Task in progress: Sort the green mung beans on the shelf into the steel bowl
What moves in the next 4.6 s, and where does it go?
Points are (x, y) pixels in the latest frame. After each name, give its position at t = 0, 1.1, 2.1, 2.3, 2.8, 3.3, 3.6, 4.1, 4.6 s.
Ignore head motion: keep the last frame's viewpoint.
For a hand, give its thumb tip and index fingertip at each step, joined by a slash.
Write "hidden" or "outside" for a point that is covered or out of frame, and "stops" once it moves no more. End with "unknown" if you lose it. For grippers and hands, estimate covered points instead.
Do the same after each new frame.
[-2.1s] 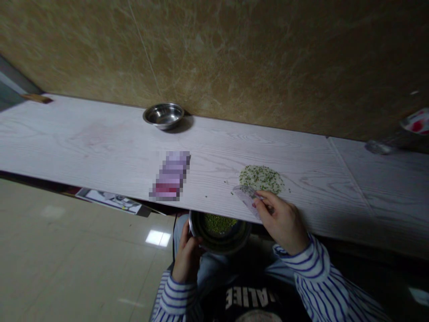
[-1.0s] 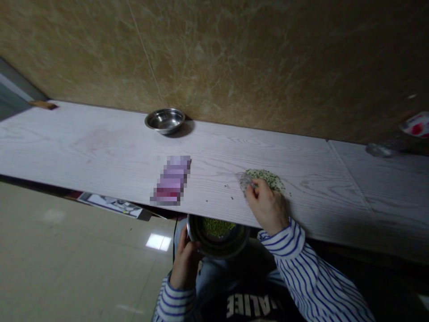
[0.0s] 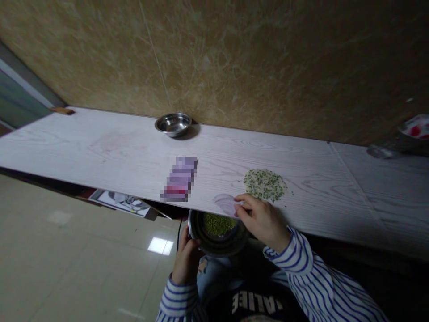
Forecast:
steel bowl of green mung beans: (218, 231) (213, 228) (240, 242) (243, 243) (249, 244) stops
clear plastic protractor: (227, 204) (231, 193) (288, 208) (285, 206) (275, 206) (278, 210) (276, 210) (275, 211) (272, 208)
left hand: (200, 238)/(195, 218) (194, 236)/(188, 213) (220, 240)/(212, 221) (224, 240)/(216, 222) (229, 239)/(220, 221) stops
right hand: (238, 204)/(234, 200) (241, 193)/(236, 189) (298, 207)/(291, 201) (295, 206)/(287, 200) (286, 205)/(277, 200) (292, 209)/(283, 204) (290, 210)/(281, 205) (289, 210)/(280, 205) (286, 207)/(277, 203)

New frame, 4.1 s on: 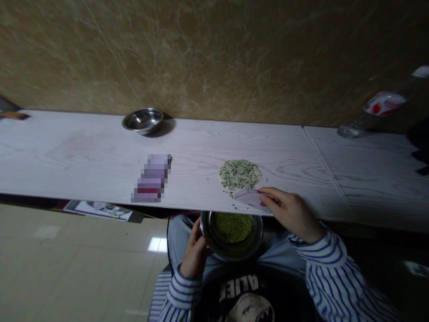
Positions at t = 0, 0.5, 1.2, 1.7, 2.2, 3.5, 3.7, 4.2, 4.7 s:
clear plastic protractor: (250, 199) (248, 196) (244, 200) (237, 207) (244, 204) (253, 192) (251, 191) (249, 195) (249, 199)
right hand: (262, 196)/(254, 193) (260, 193)/(252, 191) (256, 196)/(248, 193) (250, 203)/(242, 201) (253, 203)/(245, 200) (264, 190)/(257, 186) (262, 189)/(255, 185) (258, 192)/(251, 188) (260, 198)/(252, 193)

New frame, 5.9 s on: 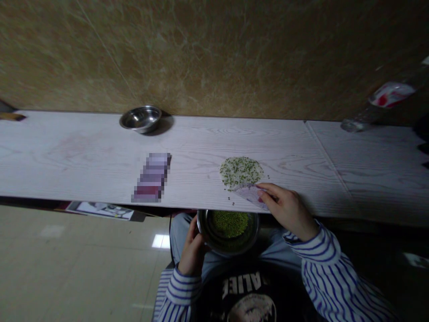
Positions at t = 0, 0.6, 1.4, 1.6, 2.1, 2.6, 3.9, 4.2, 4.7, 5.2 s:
steel bowl of green mung beans: (228, 230) (228, 230) (227, 229) (228, 229) (227, 229) (226, 229) (220, 232) (230, 240) (244, 242) (245, 240)
clear plastic protractor: (250, 194) (248, 193) (245, 193) (245, 193) (247, 191) (245, 190) (227, 202) (241, 196) (278, 194) (294, 191)
left hand: (208, 232)/(201, 213) (207, 232)/(200, 212) (207, 232)/(200, 213) (207, 232)/(201, 212) (207, 232)/(200, 213) (206, 232)/(199, 213) (196, 237)/(195, 215) (206, 246)/(202, 224) (222, 249)/(212, 225) (222, 241)/(214, 222)
right hand: (260, 192)/(253, 187) (259, 192)/(252, 188) (256, 191)/(250, 187) (256, 191)/(250, 186) (258, 190)/(251, 186) (255, 188)/(249, 184) (235, 197)/(227, 195) (252, 193)/(245, 188) (292, 197)/(287, 190) (301, 196)/(299, 186)

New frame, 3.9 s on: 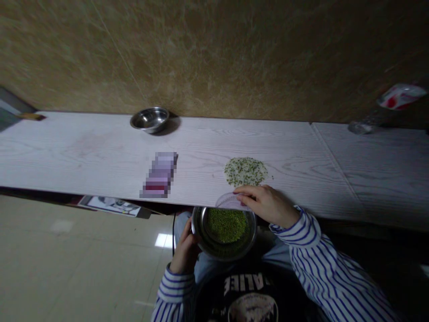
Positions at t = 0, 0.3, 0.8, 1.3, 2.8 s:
steel bowl of green mung beans: (224, 231) (233, 239) (247, 241) (248, 240) (248, 231)
clear plastic protractor: (231, 201) (244, 196) (282, 195) (298, 192) (262, 180)
left hand: (201, 234)/(199, 213) (210, 243)/(206, 222) (225, 248)/(216, 224) (225, 239)/(218, 221) (227, 230)/(221, 213)
right hand: (239, 196)/(231, 194) (256, 193)/(249, 188) (296, 198)/(291, 191) (306, 197)/(304, 187) (266, 183)/(263, 173)

